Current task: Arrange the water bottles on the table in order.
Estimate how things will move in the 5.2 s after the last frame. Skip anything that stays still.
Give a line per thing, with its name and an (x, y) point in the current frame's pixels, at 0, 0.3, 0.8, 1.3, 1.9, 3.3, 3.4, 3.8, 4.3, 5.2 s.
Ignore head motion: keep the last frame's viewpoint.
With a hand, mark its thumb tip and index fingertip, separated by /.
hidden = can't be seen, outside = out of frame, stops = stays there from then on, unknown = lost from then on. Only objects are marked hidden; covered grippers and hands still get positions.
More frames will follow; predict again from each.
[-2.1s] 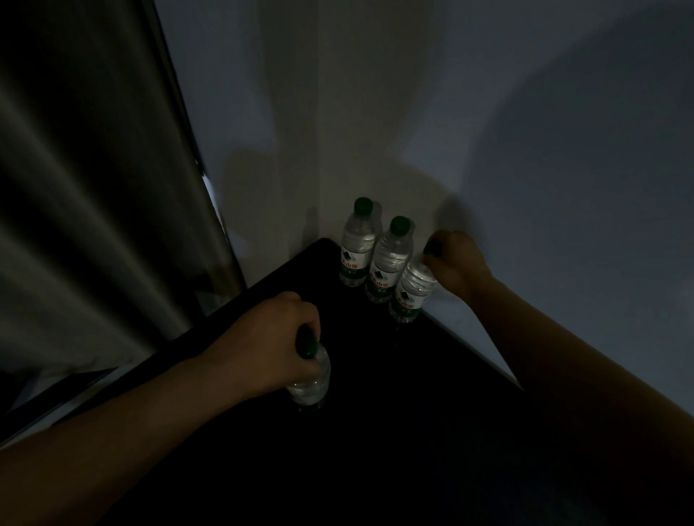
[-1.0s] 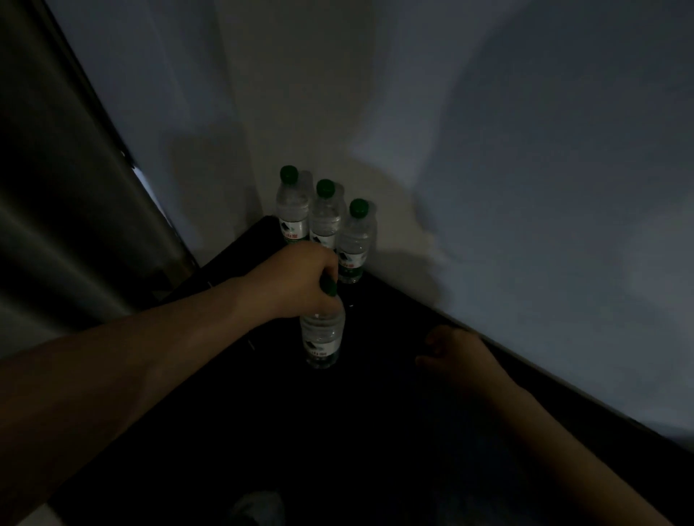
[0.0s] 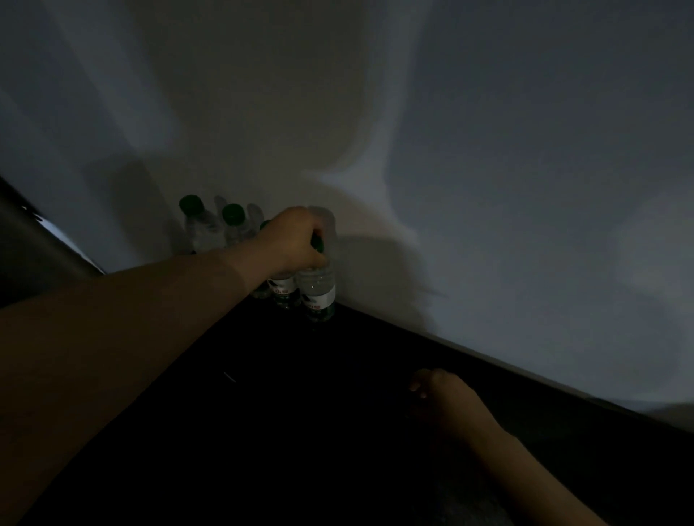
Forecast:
green-capped water bottle: outside outside outside outside outside outside outside outside outside (325, 346)
blue-capped water bottle: hidden hidden hidden hidden outside outside outside outside outside (406, 439)
left hand: (325, 262)/(318, 252) (325, 256)/(319, 243) (325, 256)/(321, 245) (309, 252)/(305, 225) (215, 411)/(220, 370) outside outside outside outside (331, 331)/(324, 314)
right hand: (406, 404)/(406, 387) (403, 398)/(404, 381) (403, 397)/(405, 380) (398, 407)/(400, 392) (372, 487)/(375, 452) outside outside outside outside (425, 442)/(431, 418)

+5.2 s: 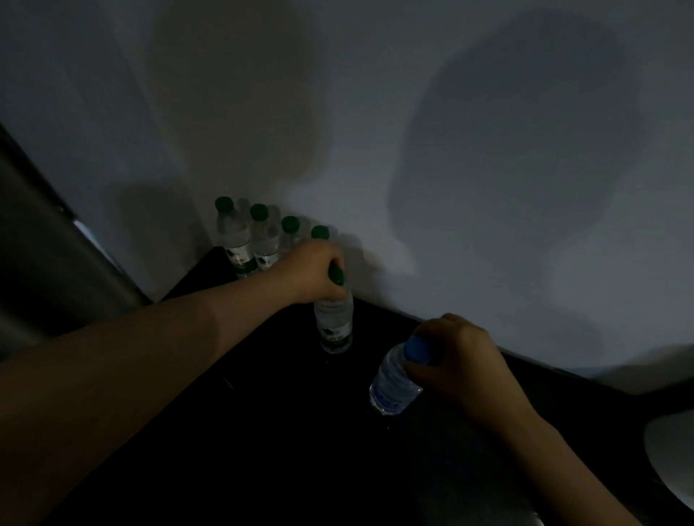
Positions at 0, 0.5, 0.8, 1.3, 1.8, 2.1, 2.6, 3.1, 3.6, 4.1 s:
green-capped water bottle: (334, 313) (351, 280) (354, 274) (354, 281) (358, 280) stops
blue-capped water bottle: (398, 377) (404, 348) (402, 347) (406, 345) (405, 347) (407, 331) (402, 292) (391, 291) stops
left hand: (341, 293)/(336, 282) (363, 259)/(360, 246) (364, 251)/(361, 240) (364, 260)/(360, 249) (367, 259)/(366, 251) (369, 256)/(368, 239) (362, 266)/(365, 241) (336, 304)/(338, 281) (321, 314)/(321, 289) (317, 311)/(318, 284)
right hand: (411, 357)/(415, 343) (415, 326)/(416, 313) (413, 324)/(415, 313) (418, 325)/(417, 312) (414, 324)/(416, 308) (412, 299)/(425, 291) (404, 263)/(418, 258) (396, 264)/(400, 255) (392, 260)/(397, 251) (395, 259)/(398, 248)

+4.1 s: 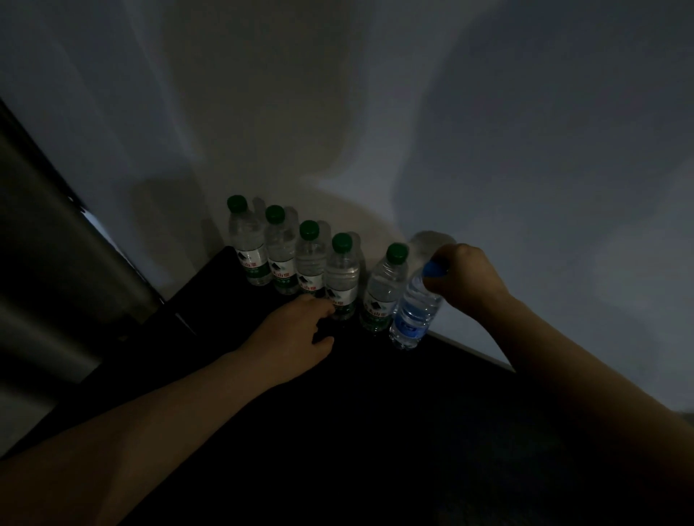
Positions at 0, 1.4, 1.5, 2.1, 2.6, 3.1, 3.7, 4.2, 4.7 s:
blue-capped water bottle: hidden outside outside outside outside outside outside (466, 368) (467, 336)
blue-capped water bottle: hidden outside outside outside outside outside outside outside (340, 486)
left hand: (337, 334)/(338, 302) outside/(268, 484) outside outside outside outside outside outside (354, 515)/(358, 477)
right hand: (428, 276)/(431, 264) outside outside outside outside outside (454, 518)/(461, 479) (482, 338)/(493, 323) (480, 309)/(487, 298)

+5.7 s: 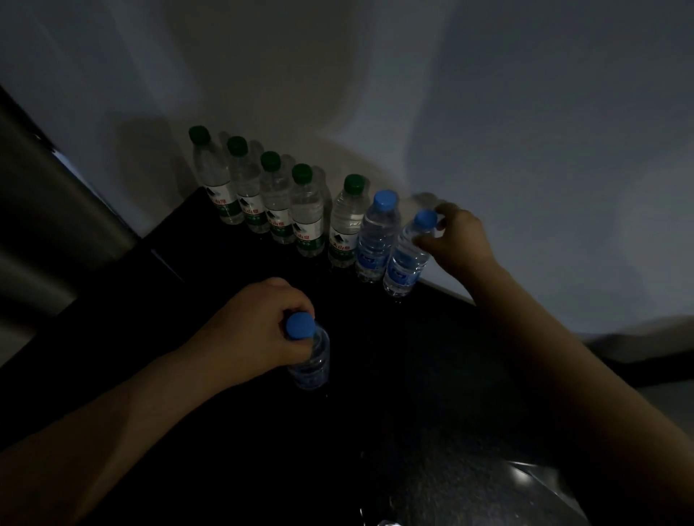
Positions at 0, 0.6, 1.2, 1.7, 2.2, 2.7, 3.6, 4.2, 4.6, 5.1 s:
blue-capped water bottle: (308, 352) (403, 310) (454, 280) (457, 270) (452, 269) stops
left hand: (310, 348)/(317, 323) (414, 304)/(420, 286) (469, 265)/(484, 255) (472, 255)/(487, 246) (468, 252)/(484, 243) (465, 253)/(480, 243) (463, 250)/(479, 234) (408, 308)/(424, 285) (325, 457)/(355, 411) outside
right hand: (415, 236)/(435, 209) (482, 347)/(505, 322) (497, 371)/(516, 348) (492, 356)/(511, 334) (491, 364)/(509, 341) (484, 370)/(501, 350) (470, 384)/(481, 360) (462, 438)/(464, 416) outside/(445, 504) outside

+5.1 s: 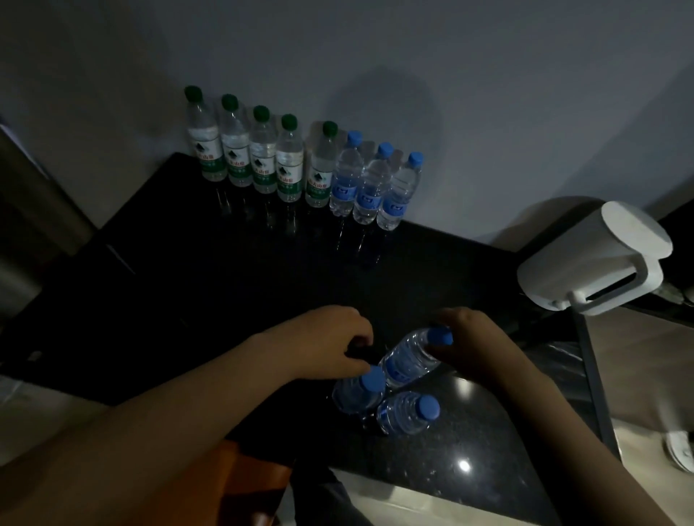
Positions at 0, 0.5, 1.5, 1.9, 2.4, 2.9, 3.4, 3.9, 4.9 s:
blue-capped water bottle: (414, 356) (414, 354) (433, 231) (434, 206) (432, 200) stops
blue-capped water bottle: (359, 390) (364, 389) (359, 291) (363, 262) (363, 251) (362, 245) (383, 222) (439, 225) (454, 211)
left hand: (373, 368)/(376, 342) (382, 392)/(382, 370) (383, 267)/(385, 254) (389, 234)/(391, 223) (386, 222)/(389, 212) (386, 214)/(389, 205) (404, 194)/(411, 187) (459, 202)/(470, 198) (473, 190)/(484, 187)
right hand: (424, 340)/(427, 321) (425, 337)/(429, 320) (445, 202)/(451, 196) (447, 178)/(452, 172) (442, 173)/(446, 165) (440, 170)/(446, 162) (456, 244)/(471, 226) (468, 292)/(481, 279) (461, 291)/(470, 281)

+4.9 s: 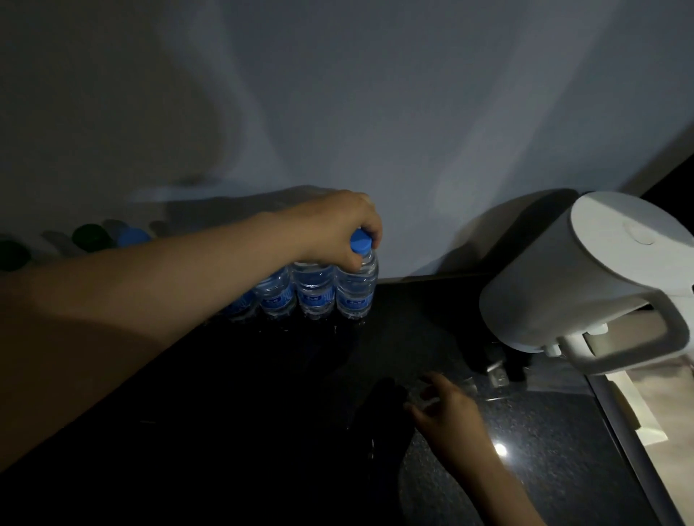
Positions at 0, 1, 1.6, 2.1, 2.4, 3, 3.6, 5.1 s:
blue-capped water bottle: outside outside outside outside outside outside outside (395, 291)
left hand: (361, 260)/(377, 248) (363, 250)/(374, 240) (363, 249)/(382, 221) (250, 413)/(268, 363) outside outside outside (259, 450)/(267, 411)
right hand: (403, 404)/(415, 373) (395, 406)/(408, 374) (392, 404)/(402, 374) (355, 473)/(363, 433) outside outside outside (392, 263)/(414, 264)

